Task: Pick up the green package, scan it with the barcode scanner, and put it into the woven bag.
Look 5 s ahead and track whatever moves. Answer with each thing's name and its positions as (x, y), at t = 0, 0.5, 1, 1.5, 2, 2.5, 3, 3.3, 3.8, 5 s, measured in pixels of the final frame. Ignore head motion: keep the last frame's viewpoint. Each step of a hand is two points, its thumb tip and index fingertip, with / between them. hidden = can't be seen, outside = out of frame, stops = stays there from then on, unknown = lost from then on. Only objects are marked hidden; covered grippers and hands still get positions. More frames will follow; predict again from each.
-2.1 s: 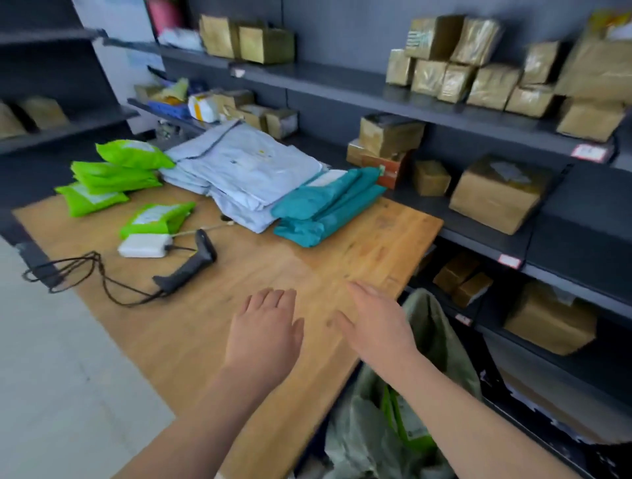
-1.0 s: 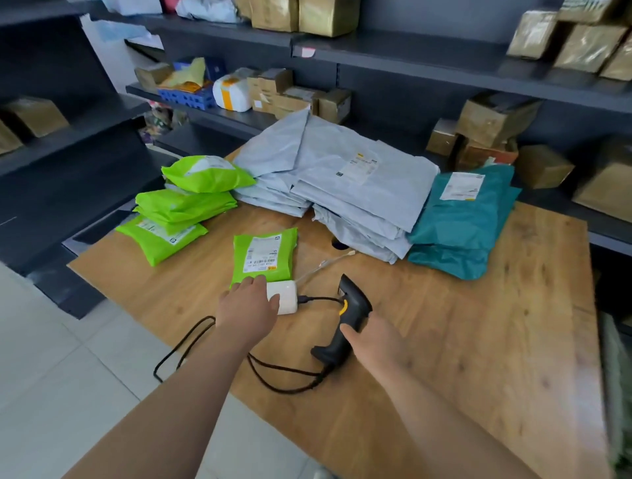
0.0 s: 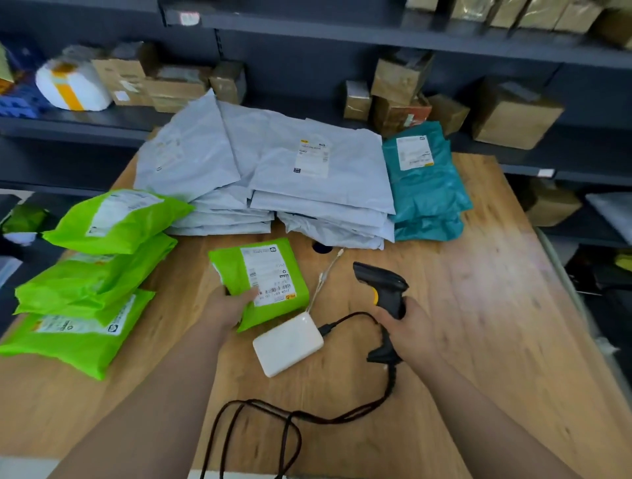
black barcode scanner: (388, 306) (381, 273) (403, 280) (410, 294) (401, 310) (400, 312) (400, 308) (401, 307) (405, 307) (416, 311)
green package: (261, 281) (315, 288) (341, 279) (323, 287) (321, 287) (322, 287) (325, 286) (327, 284) (334, 282) (330, 279)
left hand: (258, 290)/(248, 286) (300, 276)/(300, 268) (322, 308)/(308, 289) (304, 267)/(298, 257) (304, 265)/(291, 258) (305, 264)/(291, 255) (305, 261)/(292, 255) (307, 261)/(294, 256) (311, 259)/(302, 253) (310, 259)/(298, 250)
right hand: (376, 305)/(386, 309) (366, 271)/(367, 272) (387, 277)/(386, 274) (395, 299)/(401, 306) (383, 315)/(392, 325) (381, 318)/(390, 329) (382, 313)/(389, 323) (384, 313)/(391, 323) (387, 313)/(396, 323) (395, 318)/(409, 332)

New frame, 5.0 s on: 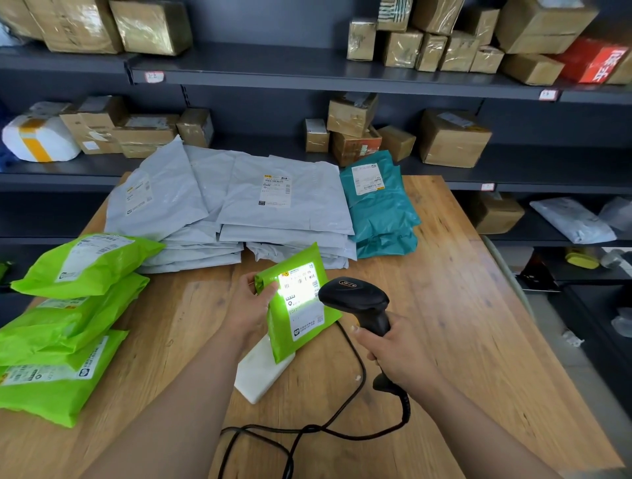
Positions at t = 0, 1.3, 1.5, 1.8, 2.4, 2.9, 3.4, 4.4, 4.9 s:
black barcode scanner: (370, 319) (592, 314) outside outside outside (612, 319) (588, 325) (592, 331) outside
green package: (297, 300) (458, 287) (523, 286) (570, 284) (584, 265) (542, 299) (514, 312) (506, 317) (584, 284)
left hand: (276, 283)/(266, 276) (411, 265)/(399, 259) (462, 265)/(444, 259) (499, 267)/(483, 264) (534, 253)/(514, 252) (510, 284)/(505, 288) (489, 299)/(484, 302) (482, 311)/(476, 311) (547, 269)/(539, 262)
right hand: (352, 327)/(365, 338) (563, 305)/(572, 313) (622, 305)/(626, 314) outside outside (595, 306)/(596, 311) (573, 314)/(577, 319) (579, 319)/(579, 326) (615, 281)/(622, 286)

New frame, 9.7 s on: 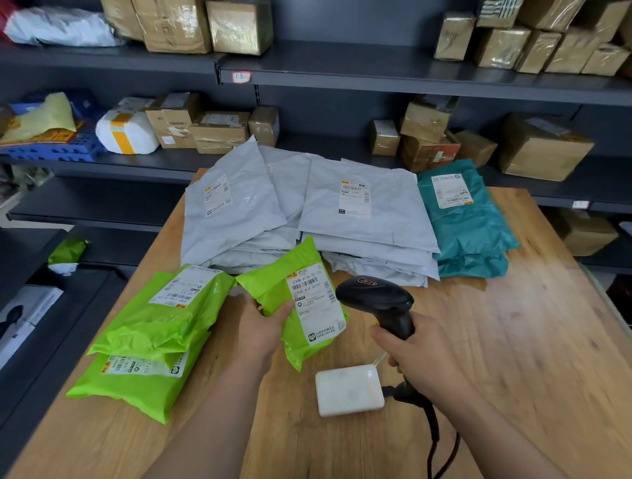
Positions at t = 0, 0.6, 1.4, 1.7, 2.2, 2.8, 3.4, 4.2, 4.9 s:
black barcode scanner: (390, 319) outside outside outside outside outside outside outside (413, 285)
green package: (298, 300) (462, 304) outside outside (617, 341) (556, 353) (599, 360) (599, 360) hidden
left hand: (293, 302)/(276, 290) (448, 299)/(429, 288) outside outside (601, 332)/(587, 331) (545, 346)/(533, 346) (605, 319)/(595, 319) (582, 303)/(551, 283) (237, 297)/(208, 287)
right hand: (372, 329)/(388, 340) outside outside outside outside outside outside outside (387, 285)/(401, 295)

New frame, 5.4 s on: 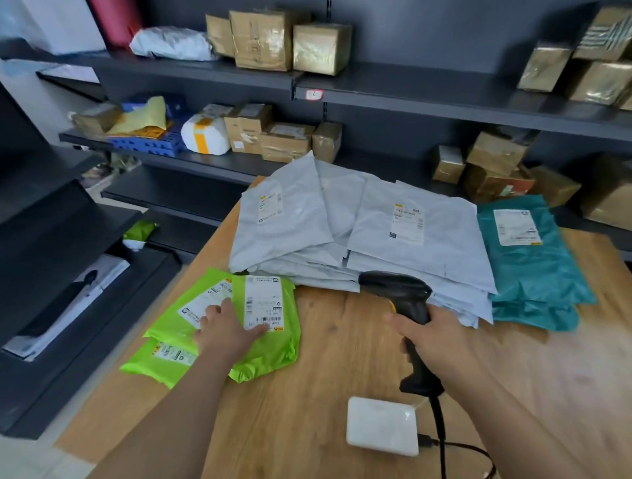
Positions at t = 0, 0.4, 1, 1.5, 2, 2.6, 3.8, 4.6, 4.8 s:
black barcode scanner: (410, 316) (414, 327) (419, 339) (423, 336) (433, 349) (453, 359) outside outside outside
green package: (265, 324) (300, 339) (318, 326) (327, 317) (331, 310) (337, 314) outside outside outside
left hand: (264, 323)/(227, 301) (300, 338)/(280, 317) (317, 327)/(288, 344) (318, 310)/(306, 302) (317, 298)/(319, 293) (322, 300)/(321, 295) outside outside outside
right hand: (385, 311)/(397, 324) (390, 322)/(402, 332) (396, 334)/(406, 341) (401, 335)/(412, 344) (410, 355)/(429, 372) (427, 360)/(442, 377) outside outside outside

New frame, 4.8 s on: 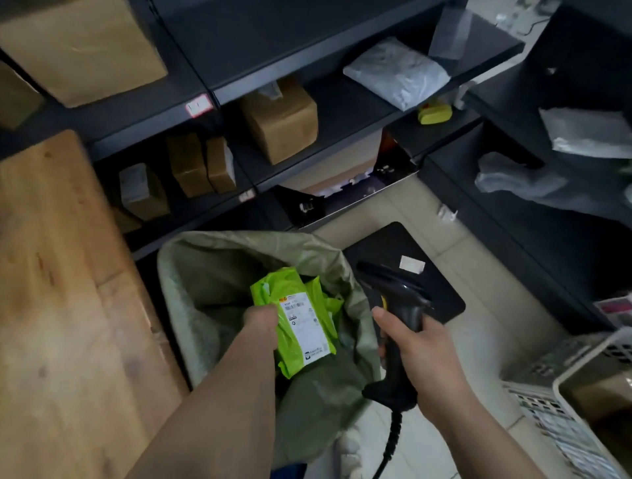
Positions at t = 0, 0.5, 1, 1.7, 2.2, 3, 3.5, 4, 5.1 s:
black barcode scanner: (400, 324) (387, 323) (381, 326) outside hidden hidden hidden hidden hidden
green package: (294, 321) (293, 315) (306, 315) outside hidden hidden hidden hidden hidden
left hand: (277, 308)/(280, 309) (272, 313)/(272, 313) (286, 309)/(279, 313) (53, 364)/(56, 330) unknown
right hand: (372, 308)/(385, 326) (364, 311)/(373, 326) (359, 315)/(369, 331) outside unknown

